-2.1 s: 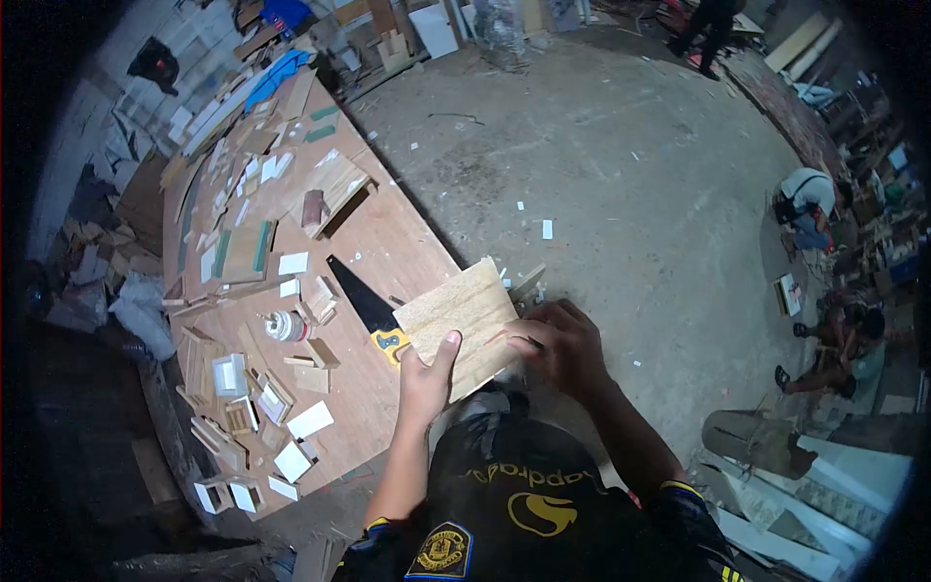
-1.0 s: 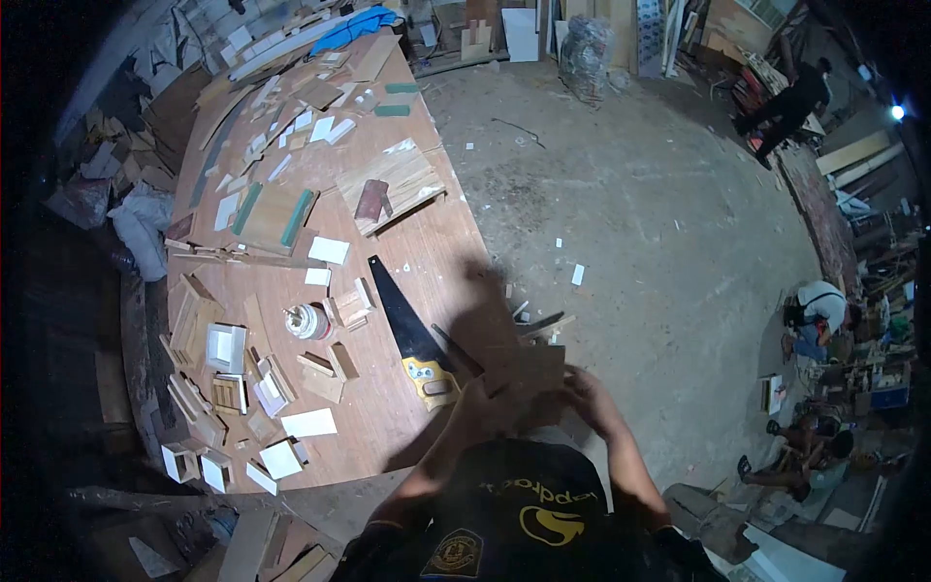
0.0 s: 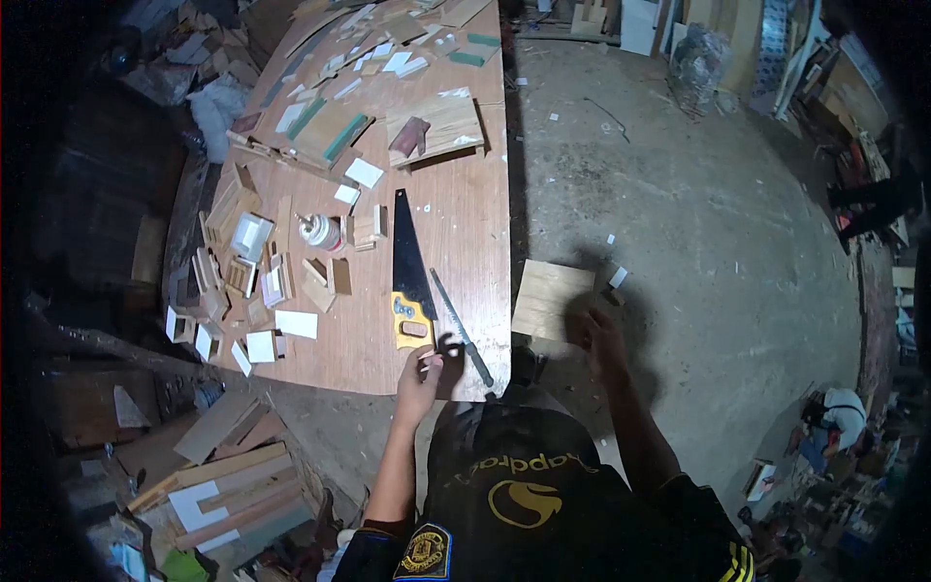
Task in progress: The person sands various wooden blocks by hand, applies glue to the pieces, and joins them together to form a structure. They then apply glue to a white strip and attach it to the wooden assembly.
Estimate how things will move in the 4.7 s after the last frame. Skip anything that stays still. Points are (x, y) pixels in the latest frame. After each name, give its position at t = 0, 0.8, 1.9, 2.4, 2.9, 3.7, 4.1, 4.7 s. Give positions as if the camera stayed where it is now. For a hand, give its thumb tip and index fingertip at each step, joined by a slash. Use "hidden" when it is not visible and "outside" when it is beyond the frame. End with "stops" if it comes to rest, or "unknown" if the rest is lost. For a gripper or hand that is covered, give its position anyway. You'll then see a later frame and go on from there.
square plywood panel: (556, 303) (478, 360) (370, 367) (332, 336) (347, 343) (335, 358) (330, 370) (325, 297)
metal file with dark handle: (463, 329) (463, 329) (463, 329) (449, 319) (464, 295) (442, 228) (449, 238) (449, 238)
small wooden block: (339, 276) (339, 276) (339, 276) (339, 276) (339, 276) (339, 276) (341, 272) (332, 301)
left hand: (439, 361)/(432, 348) (450, 366)/(453, 362) (355, 380)/(354, 389) (312, 348)/(319, 348) (324, 345)/(331, 344) (315, 370)/(321, 372) (311, 379)/(317, 382) (299, 314)/(309, 307)
right hand: (585, 313)/(579, 310) (520, 342)/(508, 338) (474, 358)/(488, 351) (453, 363)/(471, 355) (459, 337)/(468, 334) (409, 275)/(421, 257) (348, 290)/(367, 268) (358, 316)/(367, 304)

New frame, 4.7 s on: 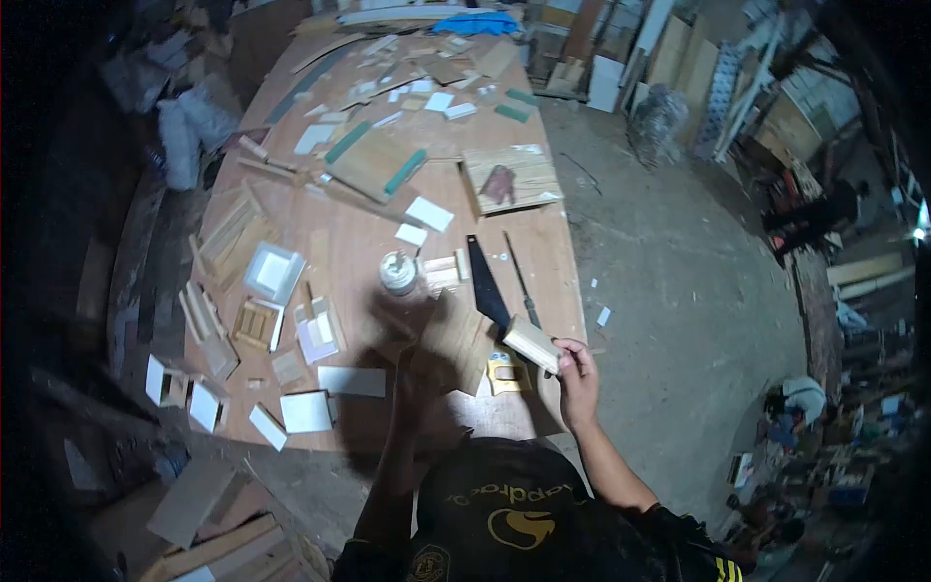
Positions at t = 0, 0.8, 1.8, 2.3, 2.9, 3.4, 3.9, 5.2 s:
square plywood panel: (448, 346) (549, 386) (487, 340) (489, 314) (496, 308) stops
small wooden block: (532, 345) (574, 371) (484, 337) (488, 312) (495, 305) stops
thin pencil: hidden hidden (616, 398) (605, 369) (624, 394) (621, 371) (709, 391) (708, 250)
left hand: (427, 367)/(426, 359) (553, 409)/(541, 387) (476, 345)/(472, 343) (477, 322)/(465, 324) (495, 329)/(476, 330) (630, 367)/(630, 368) (717, 390)/(710, 397) (712, 245)/(711, 250)
right hand: (561, 356)/(557, 345) (568, 427)/(582, 392) (623, 407)/(619, 398) (613, 393)/(611, 385) (619, 393)/(616, 388) (652, 398)/(648, 393) (739, 402)/(738, 401) (741, 253)/(740, 256)

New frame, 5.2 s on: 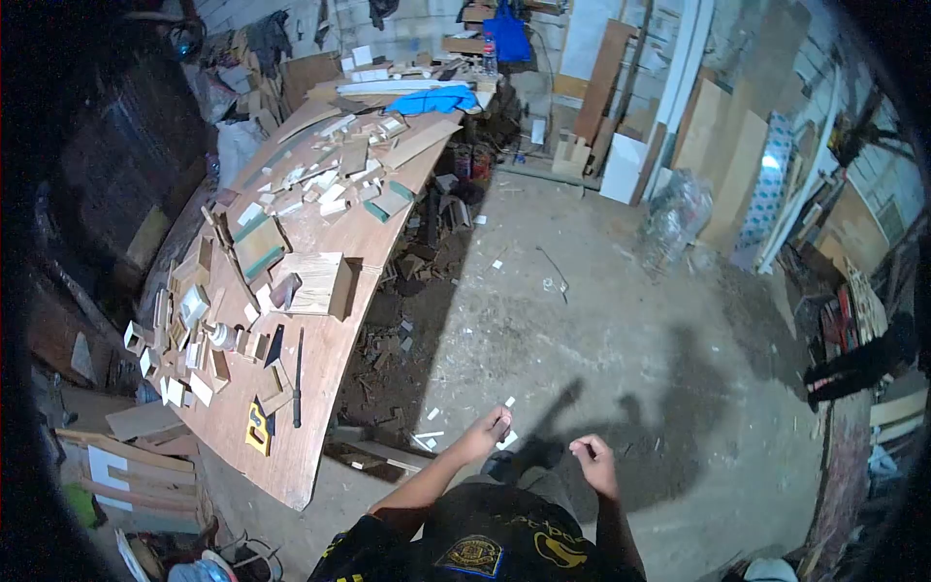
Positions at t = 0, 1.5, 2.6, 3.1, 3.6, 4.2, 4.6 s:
thin pencil: (496, 422) hidden (409, 163) (375, 167) hidden hidden hidden
left hand: (507, 418)/(508, 424) (492, 198)/(492, 195) (408, 170)/(409, 176) (376, 172)/(375, 173) (346, 201)/(334, 194) (333, 215)/(323, 208) (325, 219)/(312, 215)
right hand: (577, 444)/(575, 447) (500, 206)/(503, 202) (425, 141)/(424, 143) (439, 127)/(439, 129) (428, 135)/(428, 137) (414, 162)/(416, 165) (409, 162)/(412, 166)

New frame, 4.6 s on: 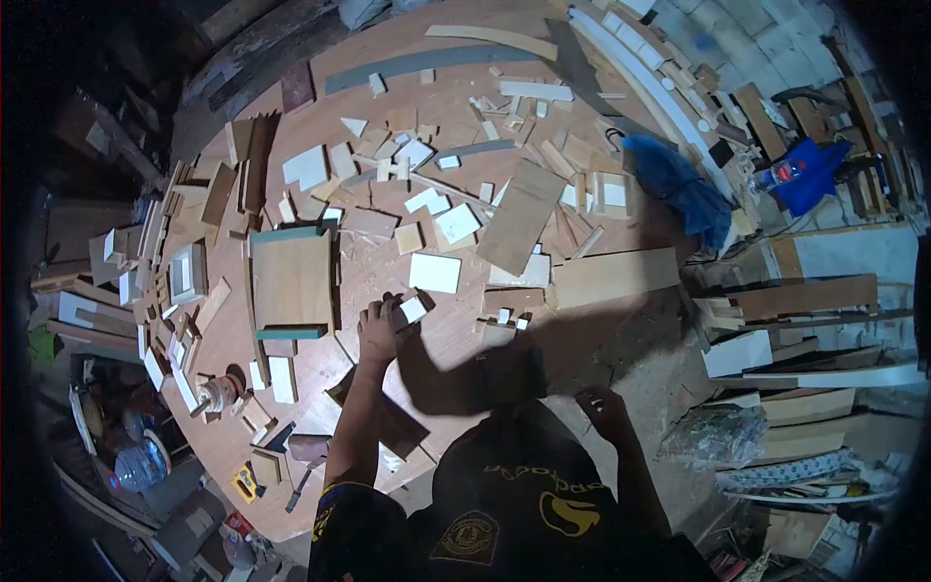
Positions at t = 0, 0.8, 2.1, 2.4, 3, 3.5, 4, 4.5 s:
white-faced wooden corner piece: (412, 310) (397, 292) (412, 309) stops
white rectangular panel: (433, 274) (433, 274) (578, 368) (554, 360) (470, 314) stops
long brown plywood board: (521, 217) (521, 217) (521, 217) (521, 217) (521, 217) (522, 217) (509, 207) (428, 207)
left hand: (411, 329)/(394, 300) (389, 304)/(375, 284) (559, 380)/(563, 329) (530, 362)/(524, 336) (452, 322)/(453, 332) (482, 264)/(476, 270) (468, 242)/(469, 248) (375, 249)/(378, 249)
right hand: (581, 398)/(581, 395) (579, 401)/(580, 399) (620, 362)/(577, 349) (585, 357)/(546, 359) (553, 381)/(544, 373) (581, 391)/(572, 384) (586, 398)/(578, 392) (583, 396)/(575, 391)

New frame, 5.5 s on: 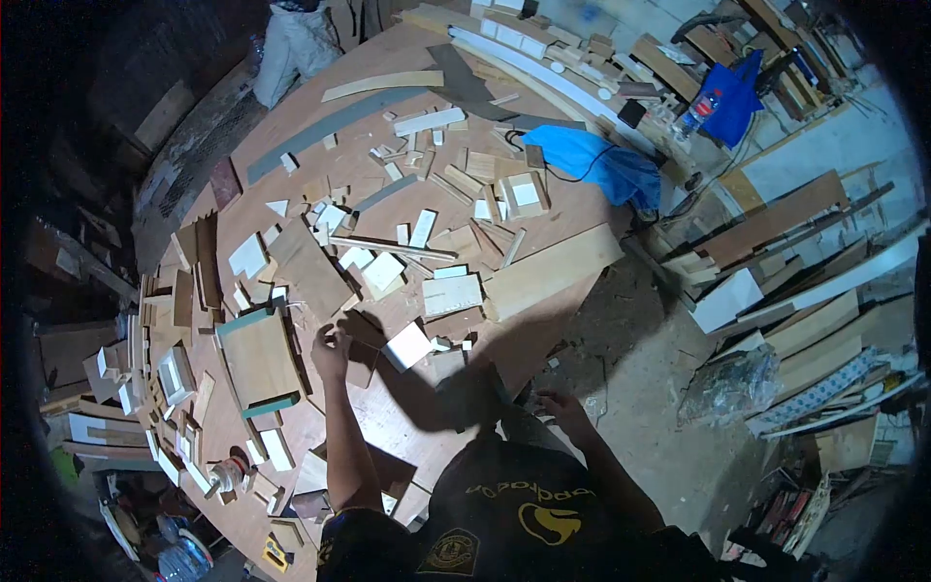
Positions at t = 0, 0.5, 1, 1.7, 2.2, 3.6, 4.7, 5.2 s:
white-faced wooden corner piece: (358, 358) (352, 353) (373, 375) (371, 383) stops
pale wooden slat: hidden hidden (458, 243) (448, 224) (456, 251) (526, 384) (516, 356) (515, 427)
left hand: (341, 329)/(332, 326) (369, 370)/(341, 352) (402, 390)/(362, 383) (477, 463)/(453, 461) (463, 416)/(443, 409) (520, 378)/(522, 375) (483, 400)/(478, 395) (517, 430)/(503, 427)
right hand: (544, 398)/(537, 393) (540, 395)/(532, 391) (521, 341)/(515, 340) (431, 222)/(423, 223) (478, 246)/(457, 266) (530, 363)/(502, 341) (541, 329)/(523, 318) (518, 391)/(499, 392)

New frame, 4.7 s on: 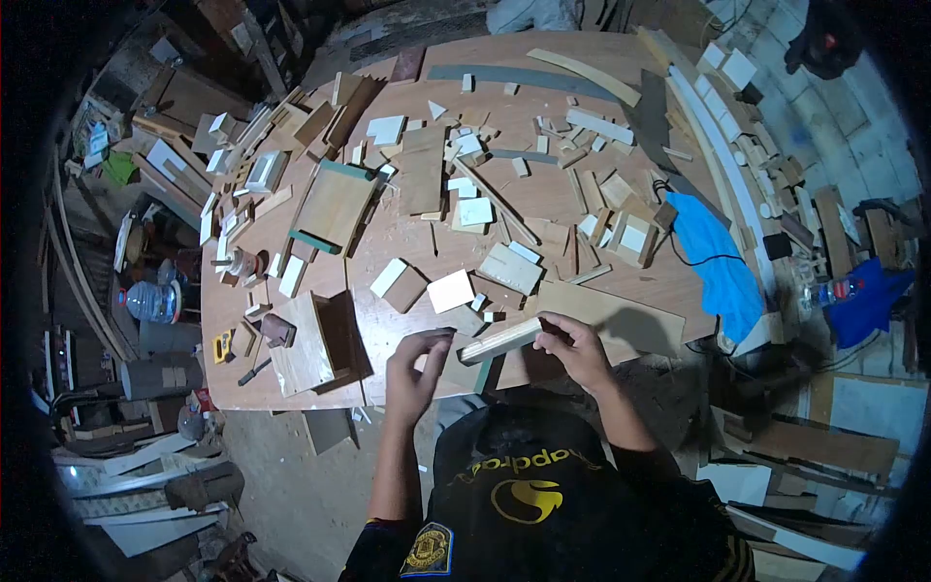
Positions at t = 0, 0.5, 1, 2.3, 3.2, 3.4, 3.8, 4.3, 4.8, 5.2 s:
pale wooden slat: (500, 340) (446, 388) (376, 505) (229, 499) (200, 487) (192, 504) (189, 497) (162, 437) (145, 368) (157, 349)
left hand: (444, 346)/(445, 341) (446, 393)/(440, 382) (375, 501)/(375, 492) (257, 554)/(262, 551) (212, 523)/(215, 522) (204, 534)/(205, 532) (190, 511)/(191, 510) (167, 462)/(170, 462) (144, 398)/(147, 400) (145, 351)/(146, 352)
right hand: (540, 339)/(536, 320) (479, 369)/(464, 356) (387, 482)/(375, 475) (231, 482)/(235, 484) (203, 477)/(207, 478) (193, 495)/(197, 495) (192, 490)/(195, 489) (167, 431)/(171, 431) (153, 367)/(157, 367) (165, 354)/(169, 356)

